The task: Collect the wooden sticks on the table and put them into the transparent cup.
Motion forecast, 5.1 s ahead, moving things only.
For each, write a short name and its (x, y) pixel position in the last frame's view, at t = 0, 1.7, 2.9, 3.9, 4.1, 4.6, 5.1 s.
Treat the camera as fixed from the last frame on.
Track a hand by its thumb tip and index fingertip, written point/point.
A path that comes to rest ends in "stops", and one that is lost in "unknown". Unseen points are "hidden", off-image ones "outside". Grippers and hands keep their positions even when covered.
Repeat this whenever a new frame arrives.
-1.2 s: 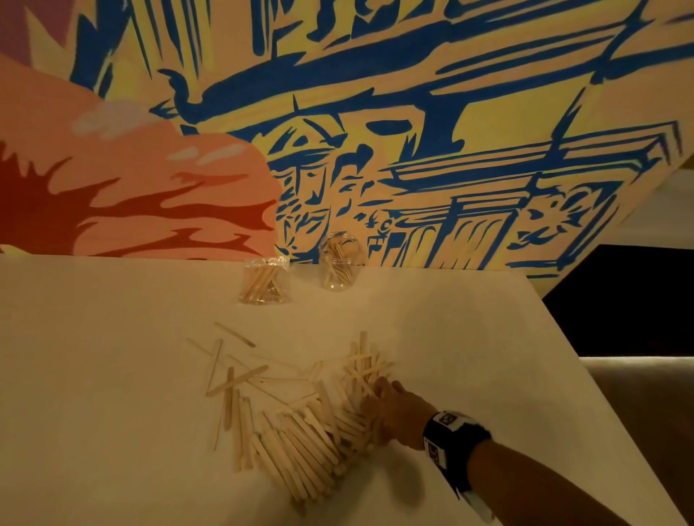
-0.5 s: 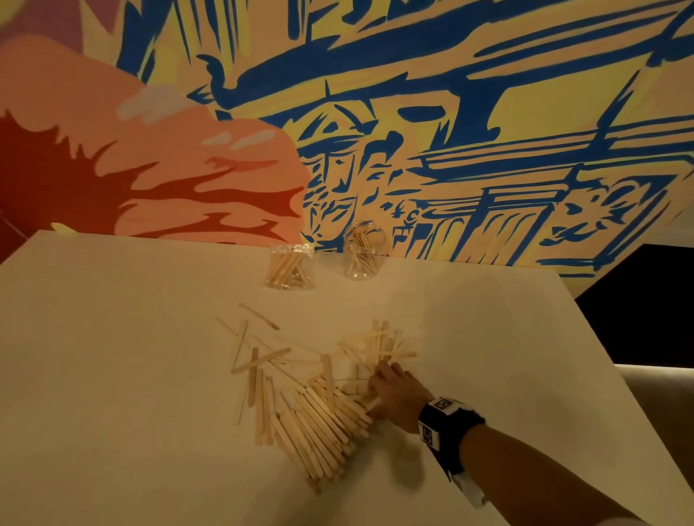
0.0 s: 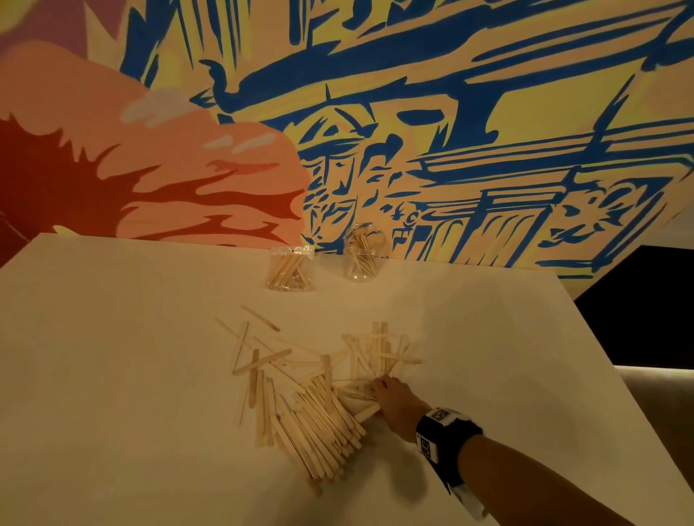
bunch of wooden sticks: hidden hidden (311, 355) (310, 341) (317, 336) (333, 324) (333, 327)

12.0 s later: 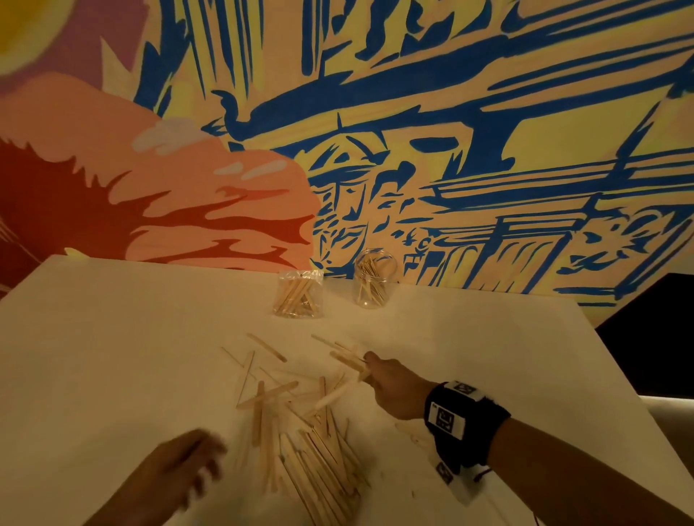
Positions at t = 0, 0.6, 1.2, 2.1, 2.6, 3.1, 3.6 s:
bunch of wooden sticks: hidden (301, 361) (306, 367) (339, 339) (341, 331) (330, 356) hidden

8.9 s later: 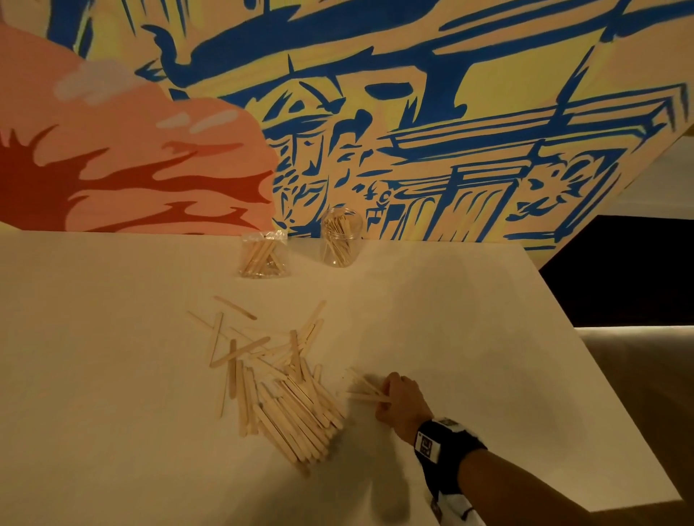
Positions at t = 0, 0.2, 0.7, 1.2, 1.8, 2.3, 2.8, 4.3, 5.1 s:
bunch of wooden sticks: hidden hidden hidden hidden hidden hidden hidden (303, 269) (292, 284)

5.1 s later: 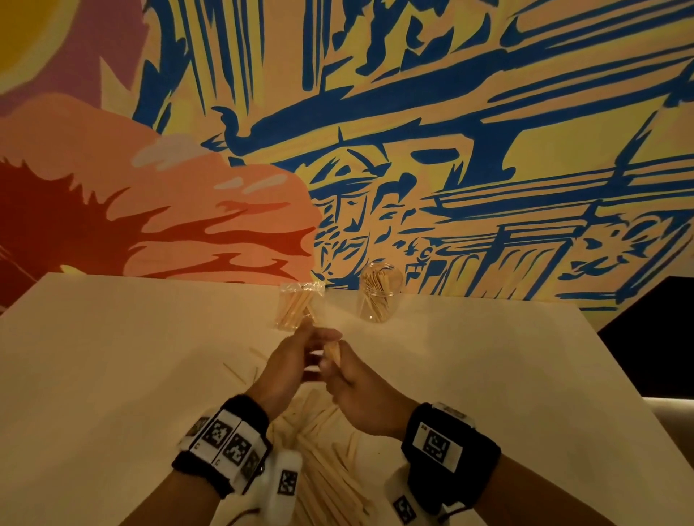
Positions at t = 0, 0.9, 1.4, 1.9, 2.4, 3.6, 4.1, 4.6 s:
bunch of wooden sticks: (332, 354) (347, 359) (347, 347) hidden hidden hidden hidden hidden
left hand: (309, 319)/(342, 339) (327, 339)/(341, 343) (315, 332)/(323, 335) unknown
right hand: (319, 360)/(312, 352) (354, 323)/(346, 322) (359, 320)/(356, 317) unknown

